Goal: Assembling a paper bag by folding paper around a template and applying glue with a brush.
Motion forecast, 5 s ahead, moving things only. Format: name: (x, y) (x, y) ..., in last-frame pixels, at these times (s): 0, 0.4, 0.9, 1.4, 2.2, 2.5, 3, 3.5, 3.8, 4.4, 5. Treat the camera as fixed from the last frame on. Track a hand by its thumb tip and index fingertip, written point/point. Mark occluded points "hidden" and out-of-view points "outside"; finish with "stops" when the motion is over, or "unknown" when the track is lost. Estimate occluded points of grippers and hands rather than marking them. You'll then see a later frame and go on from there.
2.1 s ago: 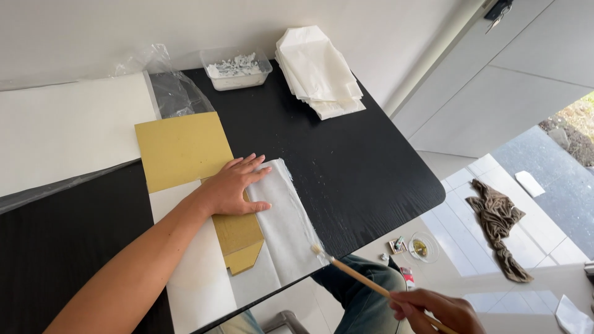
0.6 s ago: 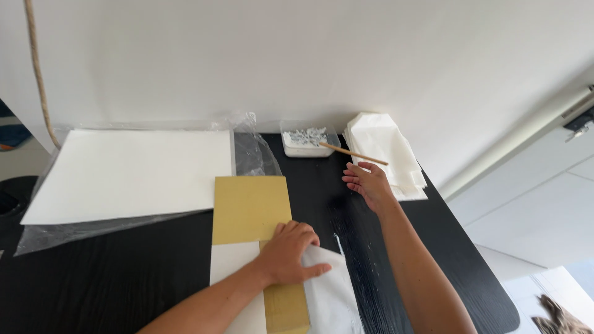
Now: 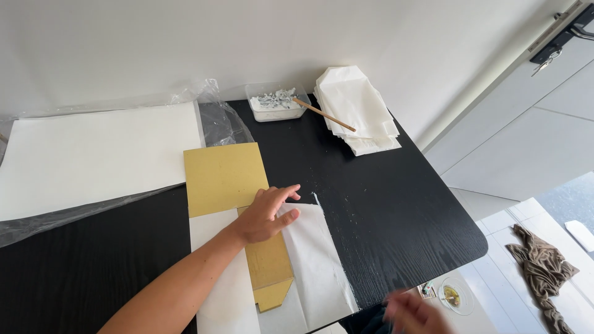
white paper sheet for bag: (283, 274) (280, 274) (280, 277) (281, 276) (288, 267) (285, 268) (290, 272) (258, 278) (253, 281) (251, 277) (256, 275)
left hand: (297, 212)/(300, 189) (300, 219)/(303, 188) (299, 222)/(303, 191) (296, 216)/(301, 188) (299, 201)/(286, 173) (275, 179)/(270, 158) (231, 272)/(215, 245) (242, 314)/(226, 237) (243, 317)/(224, 235) (238, 313)/(224, 227) (242, 320)/(225, 231)
right hand: (391, 303)/(387, 297) outside/(329, 327) outside/(336, 312) (309, 235)/(327, 206) (314, 210)/(323, 206) (361, 227)/(320, 220) (346, 226)/(306, 222) (344, 228)/(309, 214) (332, 221)/(296, 204) outside/(266, 256) (263, 228)/(252, 206)

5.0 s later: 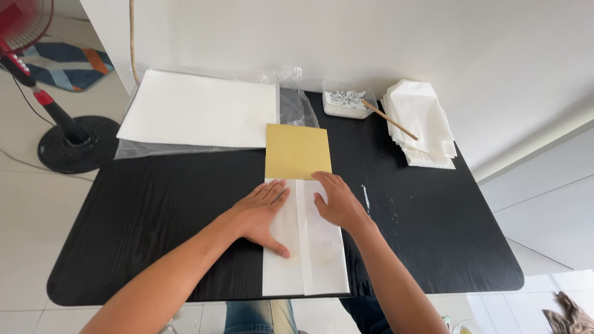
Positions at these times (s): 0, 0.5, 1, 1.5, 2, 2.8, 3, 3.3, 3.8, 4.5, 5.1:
left hand: (291, 260)/(287, 193) (291, 259)/(287, 192) (291, 259)/(288, 193) (291, 260)/(288, 193) (292, 261)/(287, 192) (294, 254)/(295, 193) (295, 254)/(293, 187) (294, 253)/(291, 186) (293, 252)/(289, 184) (296, 302)/(296, 235) (300, 290)/(290, 255)
right hand: (318, 200)/(312, 180) (315, 188)/(312, 181) (347, 192)/(340, 184) (366, 190)/(353, 187) (361, 198)/(336, 181) (313, 256)/(304, 237) (308, 245)/(299, 224) (305, 211)/(299, 193) (308, 261)/(300, 235) (324, 304)/(336, 268) (322, 293)/(333, 264)

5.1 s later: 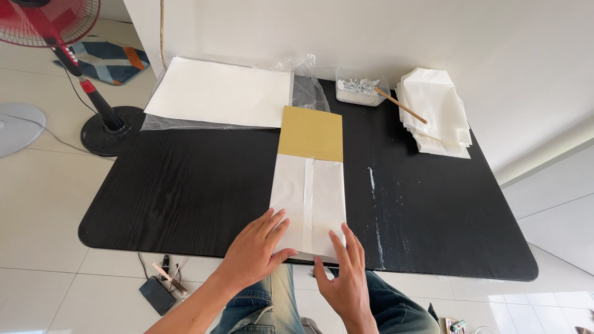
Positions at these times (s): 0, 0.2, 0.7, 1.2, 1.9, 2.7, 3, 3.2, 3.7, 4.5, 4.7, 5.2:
white paper sheet for bag: (307, 207) (307, 205) (306, 206) (304, 197) (305, 192) (300, 194) (298, 195) (300, 196) (299, 200) (298, 198) (296, 196) (295, 189)
yellow cardboard template: (311, 135) (311, 135) (311, 135) (303, 127) (305, 125) (304, 125) (300, 126) (300, 126) (298, 127) (295, 129) (292, 127) (294, 122)
left hand: (296, 254)/(289, 223) (298, 265)/(288, 226) (279, 232)/(286, 208) (286, 203)/(295, 190) (289, 198)/(295, 185) (271, 202)/(277, 194) (277, 208)/(279, 207) (276, 211)/(270, 211) (270, 220)/(273, 201) (286, 196)/(288, 193) (283, 192)/(286, 181) (293, 178)/(291, 175)
right hand: (317, 260)/(329, 232) (319, 256)/(321, 232) (330, 242)/(317, 217) (321, 207)/(317, 193) (323, 196)/(317, 195) (323, 218)/(318, 203) (308, 215)/(315, 205) (330, 227)/(330, 210) (332, 234)/(329, 212) (314, 198)/(313, 199) (318, 204)/(321, 192) (308, 186)/(311, 182)

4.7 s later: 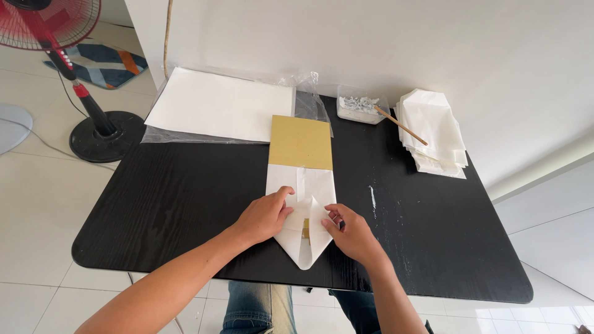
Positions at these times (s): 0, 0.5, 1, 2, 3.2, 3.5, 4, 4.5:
white paper sheet for bag: (303, 213) (301, 206) (300, 202) stops
left hand: (290, 209)/(292, 197) (300, 195)/(297, 191) (294, 203)/(291, 205) (293, 210)/(295, 194) (294, 255)/(296, 192) (293, 257)/(297, 190) (275, 233)/(284, 199) (281, 239)/(290, 200)
right hand: (325, 222)/(327, 210) (315, 203)/(317, 199) (312, 203)/(309, 196) (308, 215)/(305, 198) (296, 252)/(302, 182) (293, 254)/(301, 183) (305, 246)/(315, 204) (310, 244)/(319, 209)

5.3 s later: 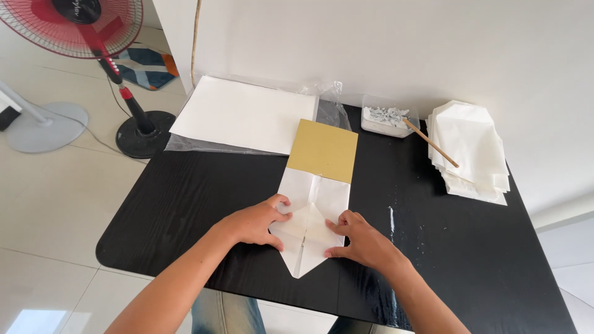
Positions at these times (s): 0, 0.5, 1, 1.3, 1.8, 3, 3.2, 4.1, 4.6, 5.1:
white paper sheet for bag: (310, 219) (313, 226) (313, 234) (311, 227) (313, 218) (312, 226) (312, 225) (311, 232) (308, 262) (309, 266)
yellow cardboard template: (324, 151) (324, 151) (324, 151) (324, 151) (324, 151) (306, 156) (305, 157) (305, 163) (306, 189) (306, 192)
left hand: (283, 252)/(289, 218) (300, 270)/(299, 217) (313, 304)/(306, 214) (311, 258)/(301, 205) (301, 214)/(299, 210) (303, 244)/(304, 243) (300, 244)/(311, 238) (308, 298)/(310, 241) (288, 309)/(305, 298) (299, 330)/(298, 315)
right hand: (326, 257)/(328, 225) (321, 273)/(328, 226) (306, 295)/(318, 215) (313, 260)/(319, 214) (325, 222)/(327, 212) (323, 235)/(326, 226) (320, 240)/(326, 223) (312, 276)/(314, 243) (324, 322)/(312, 300) (320, 330)/(318, 316)

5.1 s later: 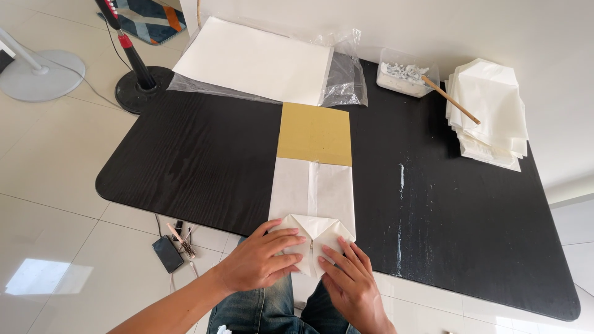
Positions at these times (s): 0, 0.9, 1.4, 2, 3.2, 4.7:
wooden glue brush: (451, 99) (451, 99) (451, 99) (451, 99) (453, 76) (458, 92)
white paper sheet for bag: (313, 213) (317, 214) (317, 204) (323, 179) (335, 155) (336, 153)
yellow cardboard template: (315, 135) (316, 133) (319, 131) (331, 112) (336, 85) (336, 85)
left hand: (300, 273)/(299, 260) (300, 256)/(304, 254) (305, 243)/(313, 224) (313, 197)/(307, 175) (325, 153)/(323, 159) (328, 156)/(337, 146)
right hand: (320, 276)/(320, 262) (334, 267)/(329, 256) (334, 249)/(336, 235) (331, 209)/(339, 205) (464, 82)/(465, 82) (521, 45)/(496, 81)

